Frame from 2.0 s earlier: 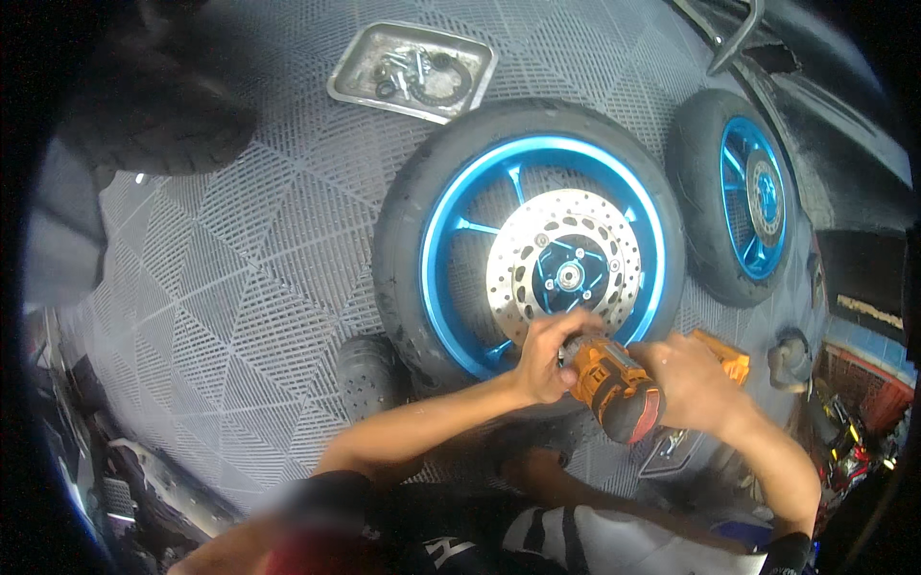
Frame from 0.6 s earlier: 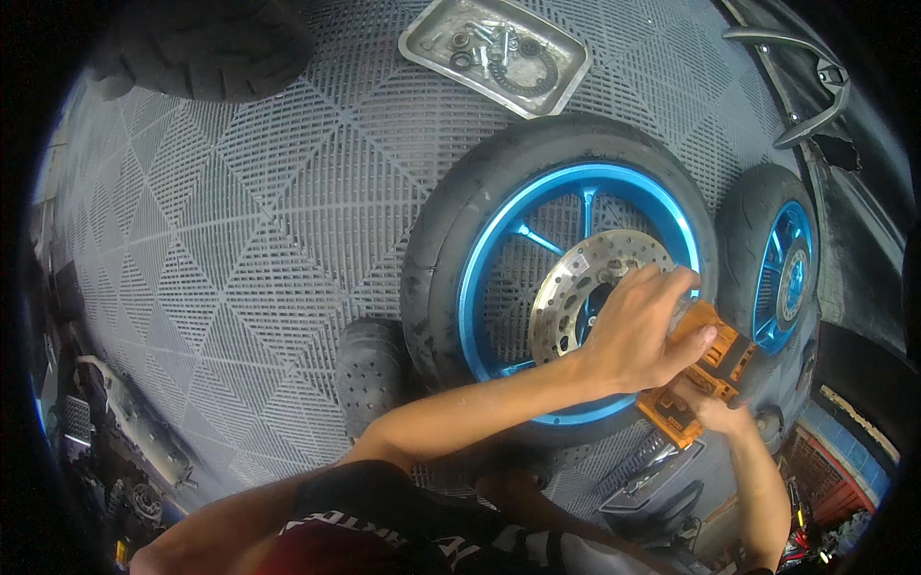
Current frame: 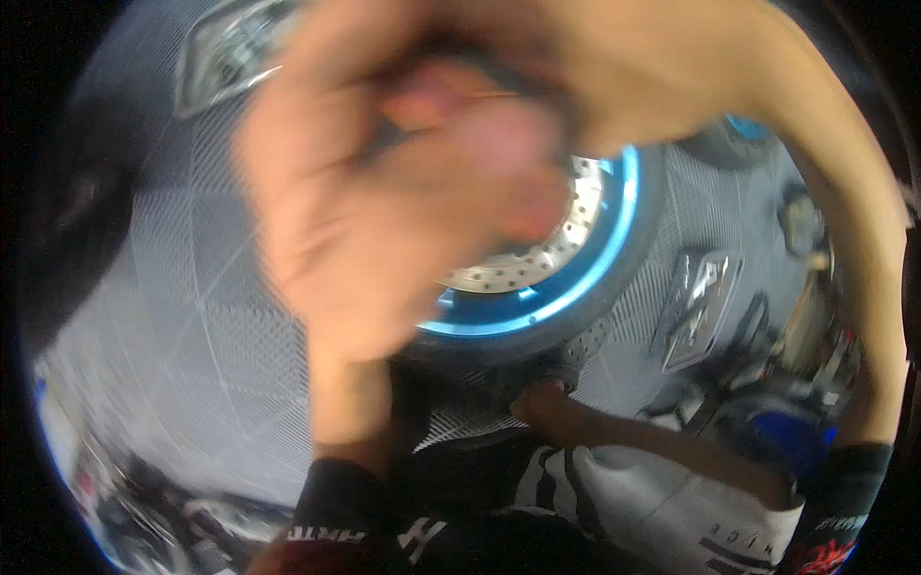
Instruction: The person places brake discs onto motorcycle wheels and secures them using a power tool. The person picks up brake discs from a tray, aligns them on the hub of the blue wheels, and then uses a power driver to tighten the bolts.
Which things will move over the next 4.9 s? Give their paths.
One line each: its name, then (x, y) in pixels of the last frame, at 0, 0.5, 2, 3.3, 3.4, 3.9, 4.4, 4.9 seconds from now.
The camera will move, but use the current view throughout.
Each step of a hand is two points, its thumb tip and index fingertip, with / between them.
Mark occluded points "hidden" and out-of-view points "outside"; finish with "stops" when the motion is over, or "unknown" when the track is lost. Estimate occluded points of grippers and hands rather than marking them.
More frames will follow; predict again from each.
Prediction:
orange cordless impact driver: (468, 144) (447, 157) (420, 148) (450, 95) (482, 72) (622, 117) (596, 146) (589, 160)
left hand: (365, 169)/(412, 9) (315, 112)/outside (298, 77)/outside (363, 114)/(460, 46) (394, 75)/(486, 28) (613, 56)/(642, 95) (723, 124)/(682, 55) (732, 139)/(675, 21)
right hand: (598, 128)/(564, 27) (468, 383)/(481, 328) (502, 343)/(501, 297) (669, 160)/(661, 128) (675, 162)/(666, 131) (672, 176)/(661, 139) (628, 169)/(608, 125) (645, 198)/(627, 137)

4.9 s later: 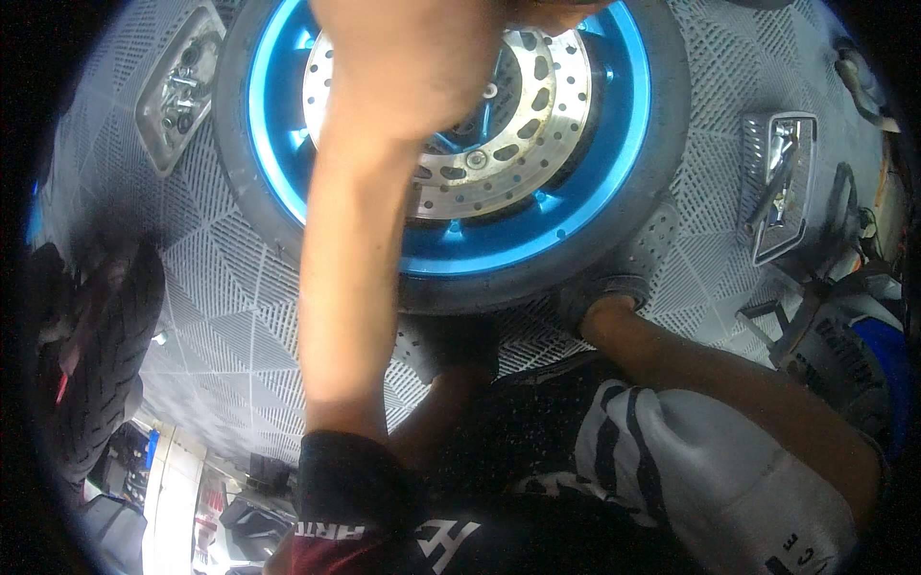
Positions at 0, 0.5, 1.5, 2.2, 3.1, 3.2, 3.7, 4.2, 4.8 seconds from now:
orange cordless impact driver: (554, 14) (600, 17) (814, 174) (741, 128) (801, 104) stops
right hand: (641, 31)/outside outside (754, 182)/(747, 136) (719, 124)/(730, 111) (420, 145)/(444, 103) (244, 105)/(261, 83) (194, 81)/(185, 77) (207, 74)/(198, 75) (189, 59)/(186, 59)

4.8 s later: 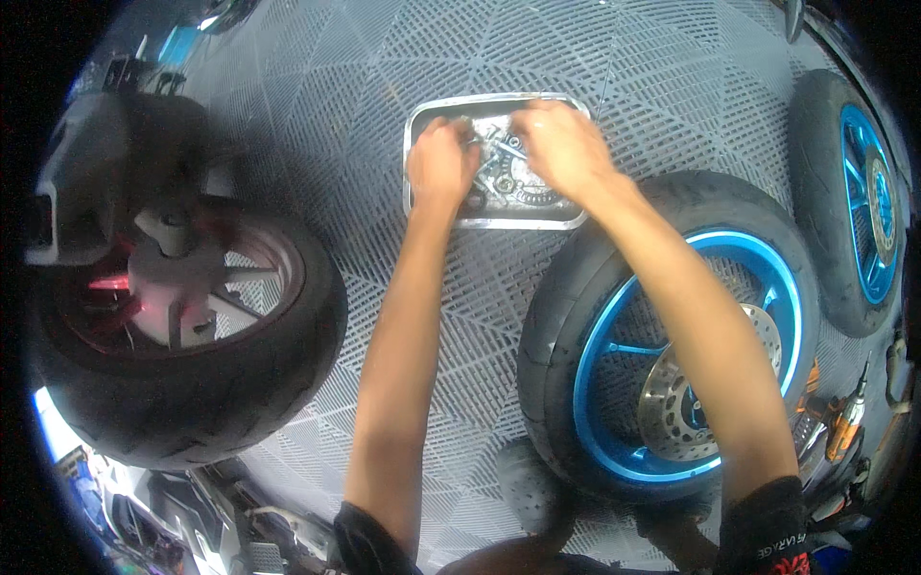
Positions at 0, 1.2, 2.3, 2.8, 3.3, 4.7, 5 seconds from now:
small silver bolt: hidden (807, 256) (872, 222) (874, 212) (871, 225) (874, 224) (867, 219)
left hand: (463, 145)/(454, 133) (803, 262)/(807, 245) (870, 225)/(870, 214) (870, 227)/(870, 216) (720, 109)/(712, 86) (505, 116)/(500, 111) (527, 108)/(518, 102)
right hand: (526, 137)/(518, 130) (888, 213)/(886, 202) (884, 199)/(880, 199) (875, 223)/(875, 212) (874, 229)/(876, 222) stops

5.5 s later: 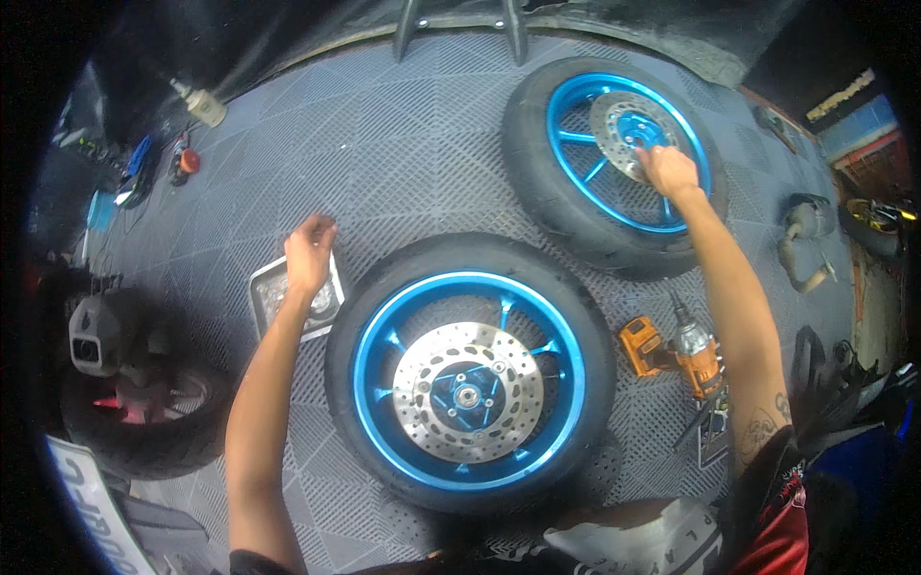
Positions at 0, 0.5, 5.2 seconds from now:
small silver bolt: (331, 223) (540, 206) hidden
left hand: (334, 227)/(331, 223) (531, 202)/(527, 200) (616, 240)/(612, 190)
right hand: (637, 151)/(654, 162) (589, 199)/(579, 181) unknown

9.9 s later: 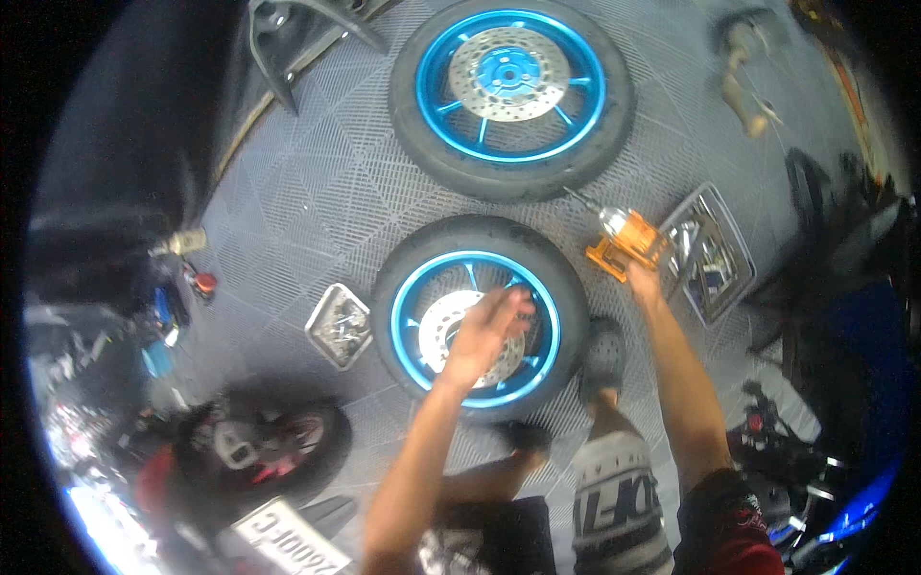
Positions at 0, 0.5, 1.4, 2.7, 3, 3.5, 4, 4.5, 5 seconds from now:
orange cordless impact driver: (627, 237) (871, 350) outside (507, 32) (516, 26) (521, 22) (512, 35) (519, 88) (531, 100)
right hand: (617, 252)/(623, 239) (720, 418)/(722, 346) (308, 130)/(357, 130) (483, 115)/(496, 113) (489, 102)/(507, 101) (506, 92)/(509, 98) (500, 77)/(507, 85) (464, 131)/(480, 138) (485, 145)/(496, 153)

